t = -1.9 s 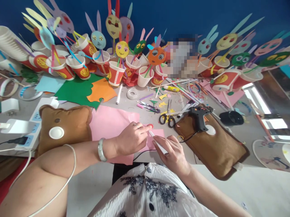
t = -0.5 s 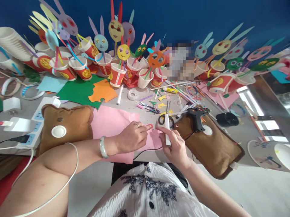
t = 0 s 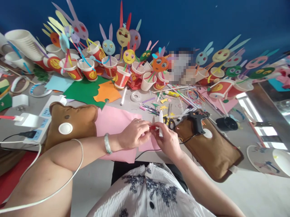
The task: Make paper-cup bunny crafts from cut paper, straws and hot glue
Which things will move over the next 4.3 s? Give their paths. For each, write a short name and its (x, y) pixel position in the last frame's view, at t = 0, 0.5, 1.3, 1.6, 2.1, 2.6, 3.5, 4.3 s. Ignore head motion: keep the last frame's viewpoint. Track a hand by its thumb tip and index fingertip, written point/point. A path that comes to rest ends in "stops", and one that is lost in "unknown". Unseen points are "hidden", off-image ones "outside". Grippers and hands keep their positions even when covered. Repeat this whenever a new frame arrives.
white marker pen: (161, 123) (171, 131) (173, 138) stops
small red bottle cap: (153, 128) (159, 133) (162, 139) stops
left hand: (149, 132)/(149, 135) (140, 126)/(145, 123) (139, 127)/(146, 125) (138, 127)/(146, 125) (138, 125)/(146, 119) (138, 126)/(147, 124) (139, 127)/(147, 125) (140, 127)/(148, 128)
right hand: (155, 130)/(153, 125) (162, 136)/(161, 131) (165, 142)/(163, 137) (168, 141)/(166, 137) (167, 141)/(166, 137) stops

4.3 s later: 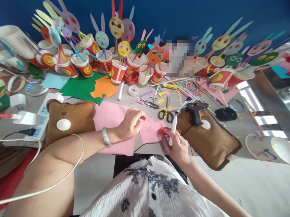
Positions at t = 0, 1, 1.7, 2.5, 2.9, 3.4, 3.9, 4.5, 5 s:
white marker pen: (173, 130) (173, 130) (167, 121) (163, 119) (163, 120) (162, 120) (162, 120) (163, 120) (165, 121)
small red bottle cap: (160, 131) (161, 131) (156, 126) (154, 123) stops
left hand: (138, 121)/(145, 121) (142, 124)/(147, 126) (149, 135)/(145, 131) (148, 134)/(146, 131) (148, 134)/(145, 131) (148, 134)/(146, 131) (148, 134)/(146, 132) (149, 142)/(152, 135) (149, 139)/(150, 136)
right hand: (163, 134)/(163, 129) (162, 134)/(163, 129) (158, 128)/(158, 122) (157, 126)/(154, 122) (158, 127)/(154, 122) stops

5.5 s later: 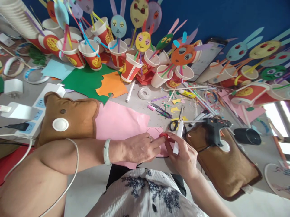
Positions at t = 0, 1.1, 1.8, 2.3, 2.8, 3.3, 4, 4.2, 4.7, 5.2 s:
white marker pen: (179, 136) (195, 137) (206, 139) (216, 145) (191, 136) (187, 135) (187, 134) (187, 136) (185, 139) (187, 146)
small red bottle cap: (164, 136) (163, 136) (161, 137) (159, 138) (158, 139) (159, 139) (160, 138) (160, 138) (164, 136) (165, 136)
left hand: (156, 154)/(155, 150) (149, 154)/(150, 150) (149, 154)/(148, 153) (148, 154)/(156, 149) (146, 156)/(149, 151) (145, 156)/(150, 153) (148, 155)/(151, 152) (148, 154)/(153, 151) (152, 153)/(149, 151) (156, 150)/(152, 148)
right hand: (170, 142)/(167, 133) (187, 136)/(183, 129) (195, 136)/(194, 132) (199, 139)/(201, 136) (183, 133)/(181, 134) (180, 132)/(177, 136) (181, 132)/(177, 137) (180, 134)/(177, 137) (178, 137)/(177, 138) (178, 143)/(177, 143)

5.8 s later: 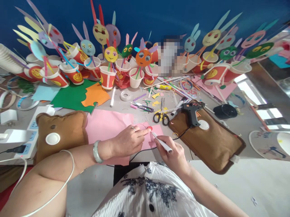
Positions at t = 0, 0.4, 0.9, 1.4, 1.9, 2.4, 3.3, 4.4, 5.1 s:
white marker pen: (162, 143) (158, 145) (158, 145) (163, 144) (172, 123) (150, 117) (148, 115) (168, 118) (173, 120)
small red bottle cap: (150, 128) (150, 128) (149, 128) (150, 128) (150, 128) (150, 129) (149, 129) (149, 128) (160, 124)
left hand: (142, 141)/(142, 141) (141, 141)/(141, 141) (142, 140)/(141, 142) (142, 141)/(142, 141) (141, 143)/(142, 142) (135, 146)/(138, 144) (135, 145)/(138, 144) (137, 142)/(140, 142) (139, 132)/(140, 134)
right hand: (157, 141)/(156, 140) (154, 143)/(152, 141) (152, 143)/(151, 141) (157, 141)/(156, 140) (163, 124)/(164, 124) (144, 121)/(150, 126) (145, 119)/(153, 122) (161, 117)/(156, 114) (160, 127)/(161, 122)

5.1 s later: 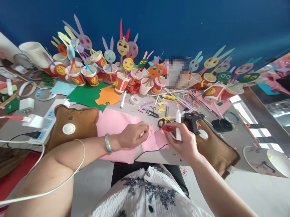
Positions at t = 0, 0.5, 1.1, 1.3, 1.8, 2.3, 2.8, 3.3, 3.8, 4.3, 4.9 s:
white marker pen: (179, 125) (177, 139) (161, 143) (166, 144) (167, 148) (165, 147) stops
small red bottle cap: (166, 128) (162, 142) (149, 142) (148, 138) (134, 108) (131, 104) (131, 106) (135, 107) stops
left hand: (147, 133)/(147, 135) (147, 129)/(144, 129) (155, 151)/(150, 141) (155, 144)/(149, 138) (138, 109)/(138, 109) (130, 108)/(132, 101) (131, 109)/(134, 101) (132, 110)/(134, 102) (134, 119)/(138, 117) (133, 116)/(137, 117) (125, 89)/(127, 109)
right hand: (166, 130)/(167, 126) (162, 145)/(165, 139) (150, 148)/(151, 145) (153, 147)/(155, 144) (156, 151)/(157, 145) (157, 149)/(156, 146) (157, 149)/(155, 146) (157, 149)/(156, 147) (157, 149)/(155, 147) stops

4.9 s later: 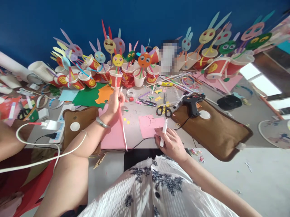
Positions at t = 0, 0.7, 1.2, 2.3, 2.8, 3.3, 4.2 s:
white marker pen: (164, 133) (164, 133) (164, 134) (163, 133) (162, 134) (163, 134) (160, 137)
left hand: (115, 85)/(122, 103) (137, 105)/(139, 107) (141, 122)/(140, 123) (140, 120)/(142, 121) (140, 117)/(140, 120) (137, 112)/(140, 115) (137, 114)/(138, 117)
right hand: (158, 136)/(154, 131) (158, 136)/(155, 132) (158, 136)/(155, 134) (159, 137)/(156, 137) (161, 139)/(154, 137) (161, 138)/(153, 132) (160, 141)/(153, 138)

